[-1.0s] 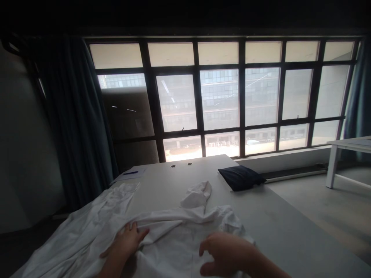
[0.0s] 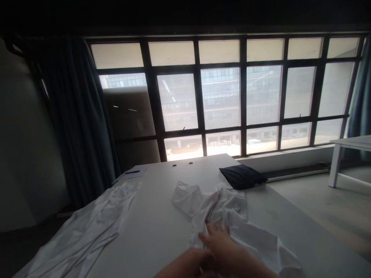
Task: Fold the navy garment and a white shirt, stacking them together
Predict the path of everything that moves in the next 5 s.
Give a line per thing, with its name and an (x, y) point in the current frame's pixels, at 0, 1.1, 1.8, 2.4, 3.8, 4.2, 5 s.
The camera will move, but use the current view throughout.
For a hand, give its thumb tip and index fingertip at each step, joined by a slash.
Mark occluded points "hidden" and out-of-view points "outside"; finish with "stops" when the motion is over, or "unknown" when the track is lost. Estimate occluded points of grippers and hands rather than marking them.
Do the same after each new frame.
white shirt: (223, 224) (209, 223) (190, 223) (192, 222) (196, 230) (199, 236) (204, 238)
left hand: (213, 272)/(219, 270) (183, 242)/(187, 247) (169, 230)/(163, 227) (168, 231)/(161, 217) (188, 244)/(182, 224) (192, 261)/(187, 227) (189, 250)/(189, 241)

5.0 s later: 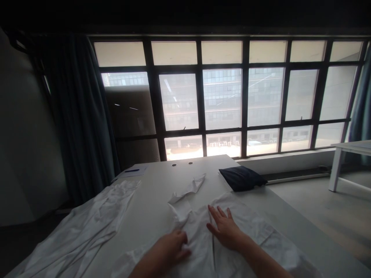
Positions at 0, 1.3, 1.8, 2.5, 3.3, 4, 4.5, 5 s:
white shirt: (203, 239) (198, 242) (204, 239) (205, 239) (202, 239) (205, 239) (207, 237) (202, 228)
left hand: (187, 250)/(188, 242) (150, 220)/(149, 220) (154, 228)/(145, 237) (145, 237)/(143, 236) (167, 228)/(163, 214) (165, 228)/(162, 217) (178, 239)/(166, 223) (173, 228)/(163, 215)
right hand: (207, 225)/(208, 208) (225, 230)/(223, 214) (243, 213)/(244, 202) (246, 210)/(247, 202) (234, 223)/(238, 210) (256, 209)/(258, 201) (253, 211)/(245, 198) (241, 195)/(239, 180)

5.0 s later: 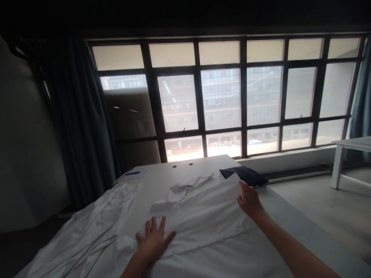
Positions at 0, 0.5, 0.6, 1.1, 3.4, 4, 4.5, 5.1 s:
white shirt: (203, 230) (195, 228) (195, 229) (195, 230) (200, 228) stops
left hand: (174, 231)/(163, 218) (170, 215)/(165, 210) (166, 214)/(165, 212) (168, 251)/(167, 229) (161, 251)/(161, 231) (158, 251)/(161, 229) (156, 257)/(159, 234) (158, 259)/(163, 237)
right hand: (241, 195)/(239, 181) (211, 220)/(208, 203) (207, 228)/(206, 212) (206, 227)/(206, 213) outside (186, 267)/(188, 230) (242, 226)/(241, 211) (231, 258)/(223, 233)

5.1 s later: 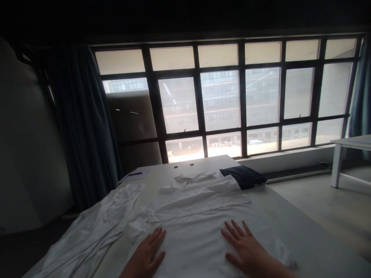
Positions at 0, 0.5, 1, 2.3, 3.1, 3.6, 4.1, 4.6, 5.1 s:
white shirt: (200, 225) (201, 227) (203, 233) (203, 237) (201, 233) stops
left hand: (163, 252)/(167, 233) (159, 262)/(163, 239) (169, 263)/(175, 250) (172, 258)/(178, 237) (159, 228)/(154, 216) (160, 228)/(155, 216) (160, 229)/(155, 216) (158, 229)/(157, 217) (157, 229)/(158, 219)
right hand: (231, 251)/(224, 228) (252, 242)/(247, 224) (242, 252)/(238, 244) (231, 233)/(229, 231) (236, 205)/(236, 196) (165, 245)/(165, 224) (209, 208)/(212, 197) (245, 201)/(241, 197) (242, 204)/(238, 197)

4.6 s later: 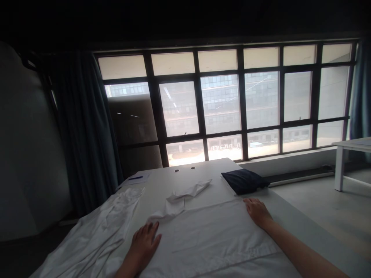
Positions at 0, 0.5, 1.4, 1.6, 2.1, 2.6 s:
white shirt: (206, 239) (206, 239) (206, 231) (205, 228) (204, 232) (204, 233)
left hand: (159, 235)/(158, 223) (158, 236)/(159, 225) (168, 227)/(162, 216) (170, 219)/(164, 210) (174, 248)/(175, 232) unknown
right hand: (248, 206)/(244, 201) (246, 208)/(241, 201) (242, 198)/(235, 189) (239, 195)/(232, 185) (233, 227)/(230, 217) (244, 244)/(242, 226)

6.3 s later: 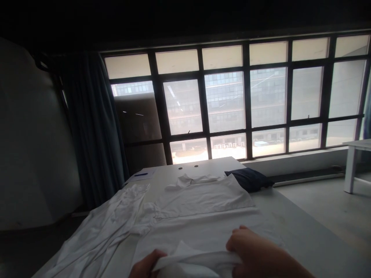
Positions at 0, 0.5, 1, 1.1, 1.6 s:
right hand: (237, 277)/(232, 259) (238, 192)/(236, 190) (235, 209)/(237, 198) (236, 209)/(236, 198) (232, 178)/(226, 176)

